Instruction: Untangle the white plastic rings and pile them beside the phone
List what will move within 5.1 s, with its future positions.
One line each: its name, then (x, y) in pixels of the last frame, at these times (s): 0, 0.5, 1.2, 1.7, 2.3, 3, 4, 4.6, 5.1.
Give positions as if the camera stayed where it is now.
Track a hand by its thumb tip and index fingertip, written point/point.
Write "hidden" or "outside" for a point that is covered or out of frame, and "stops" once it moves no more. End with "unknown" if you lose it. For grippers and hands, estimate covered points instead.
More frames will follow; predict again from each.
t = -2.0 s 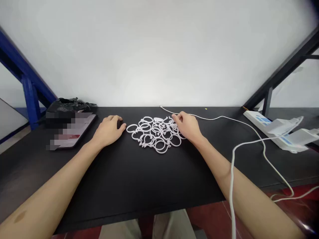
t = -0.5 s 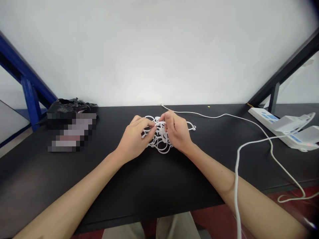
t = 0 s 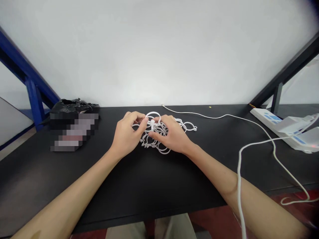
white plastic ring: (153, 119) (140, 110) (150, 115) (148, 122) (148, 123) (116, 123) (107, 124) stops
left hand: (145, 119)/(146, 122) (134, 111)/(134, 114) (146, 118)/(146, 123) (151, 128)/(151, 113) (154, 131)/(152, 121) (119, 123)/(115, 115) (153, 131)/(148, 133) (154, 133)/(148, 135) (151, 130)/(151, 132)
right hand: (149, 133)/(152, 122) (154, 128)/(157, 119) (158, 122)/(158, 119) (158, 122)/(155, 119) (159, 122)/(154, 121) (161, 130)/(160, 131) (161, 122)/(154, 119) (155, 126)/(152, 122) (158, 124)/(157, 123)

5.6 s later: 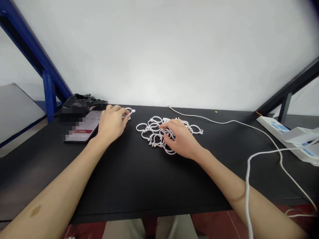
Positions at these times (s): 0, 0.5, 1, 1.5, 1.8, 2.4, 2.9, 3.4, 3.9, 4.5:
white plastic ring: (128, 112) (123, 119) stops
white plastic ring: hidden hidden (159, 132) (156, 128) (157, 128) (124, 119) (123, 121) (121, 123) stops
white plastic ring: hidden hidden hidden hidden hidden (159, 140) (158, 138) (157, 139) (158, 130) (160, 129)
left hand: (130, 115)/(130, 117) (123, 117)/(126, 119) (157, 131)/(158, 133) (159, 131)/(156, 131) (160, 132)/(158, 132) (127, 119)/(124, 120) (145, 123)/(145, 122) (151, 130)/(152, 131) (159, 136)/(161, 129) (163, 135)/(162, 136)
right hand: (165, 135)/(159, 130) (164, 134)/(161, 137) (163, 132)/(158, 134) (164, 130)/(160, 125) (167, 126)/(163, 125) (157, 145)/(154, 140) (158, 141)/(156, 140) (156, 146)/(154, 142) (163, 129)/(162, 126) (163, 125)/(164, 125)

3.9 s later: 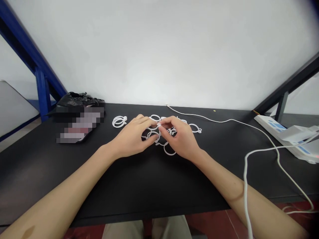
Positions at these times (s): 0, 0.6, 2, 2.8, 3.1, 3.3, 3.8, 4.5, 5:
white plastic ring: (156, 129) (158, 127) (117, 121) hidden hidden hidden hidden hidden hidden
white plastic ring: hidden hidden (156, 123) (124, 107) (121, 118) (120, 118) (119, 117) hidden hidden
white plastic ring: hidden hidden hidden hidden (163, 127) (163, 124) (158, 127) (126, 112) (123, 114)
left hand: (157, 135)/(159, 128) (160, 133)/(160, 134) (156, 128)/(158, 131) (128, 111)/(127, 113) (116, 118)/(121, 118) (123, 112)/(129, 113) (161, 135)/(157, 123) (130, 116)/(127, 105) (140, 119)/(144, 114)
right hand: (161, 127)/(160, 125) (161, 123)/(162, 124) (165, 124)/(159, 119) (164, 132)/(159, 124) (163, 131)/(155, 130) (165, 125)/(155, 119) (160, 125)/(157, 123) (160, 130)/(157, 125) (158, 129)/(158, 132)

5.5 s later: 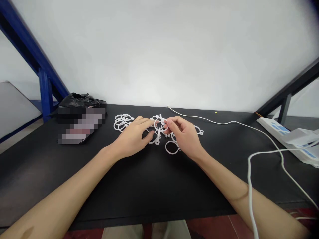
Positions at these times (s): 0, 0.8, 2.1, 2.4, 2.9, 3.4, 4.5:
white plastic ring: (159, 125) (164, 128) (160, 126) (161, 126) (159, 125) (123, 120) hidden
white plastic ring: hidden (151, 144) (151, 144) (151, 144) (151, 144) (150, 142) (155, 125)
left hand: (154, 131)/(159, 127) (151, 126)/(155, 124) (161, 129)/(162, 133) (160, 130)/(161, 134) (159, 128)/(160, 133) (127, 116)/(125, 120) (158, 133)/(159, 119)
right hand: (167, 120)/(166, 125) (169, 119)/(166, 124) (167, 122)/(164, 120) (168, 123)/(165, 122) (167, 123)/(164, 121) (154, 149)/(154, 149) (161, 131)/(161, 121)

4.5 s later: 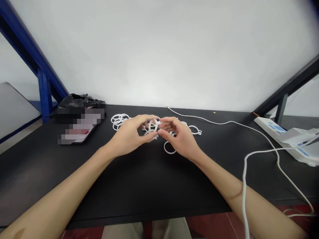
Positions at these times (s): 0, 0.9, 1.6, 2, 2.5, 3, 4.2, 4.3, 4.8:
white plastic ring: (154, 125) (155, 126) (149, 119) (122, 119) (118, 124) hidden hidden hidden hidden
white plastic ring: hidden hidden (164, 121) (169, 120) (158, 131) (151, 127) (151, 131) (150, 128) (125, 125)
left hand: (156, 133)/(158, 119) (158, 130)/(159, 118) (154, 123)/(156, 116) (129, 120)/(127, 112) (157, 126)/(156, 134) (152, 119)/(154, 124) (151, 136)/(161, 130) (152, 133)/(157, 125) (131, 117)/(127, 111)
right hand: (159, 131)/(159, 121) (157, 135)/(155, 130) (164, 122)/(166, 126) (166, 119)/(169, 127) (156, 138)/(159, 133) (165, 128)/(161, 124) (159, 131)/(156, 132) (159, 129)/(156, 125) (157, 134)/(156, 137)

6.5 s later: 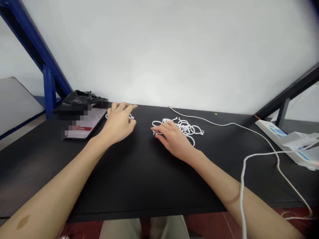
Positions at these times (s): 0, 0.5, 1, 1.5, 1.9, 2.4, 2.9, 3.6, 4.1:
white plastic ring: (158, 131) (157, 129) (157, 133) (133, 117) hidden hidden hidden hidden hidden
white plastic ring: hidden hidden hidden (158, 128) (153, 132) (154, 132) (144, 121) hidden hidden
left hand: (132, 119)/(138, 108) (160, 135)/(162, 125) (162, 139)/(165, 131) (138, 119)/(135, 110) (160, 137)/(161, 124) (162, 136)/(159, 129) (150, 122)/(148, 114) (159, 135)/(162, 130) (157, 135)/(159, 132)
right hand: (157, 135)/(150, 131) (162, 126)/(159, 124) (161, 126)/(164, 131) (158, 134)/(157, 129) (160, 134)/(156, 134) (162, 129)/(157, 128) (166, 124)/(165, 118) (168, 132)/(167, 127) (167, 131)/(167, 129)

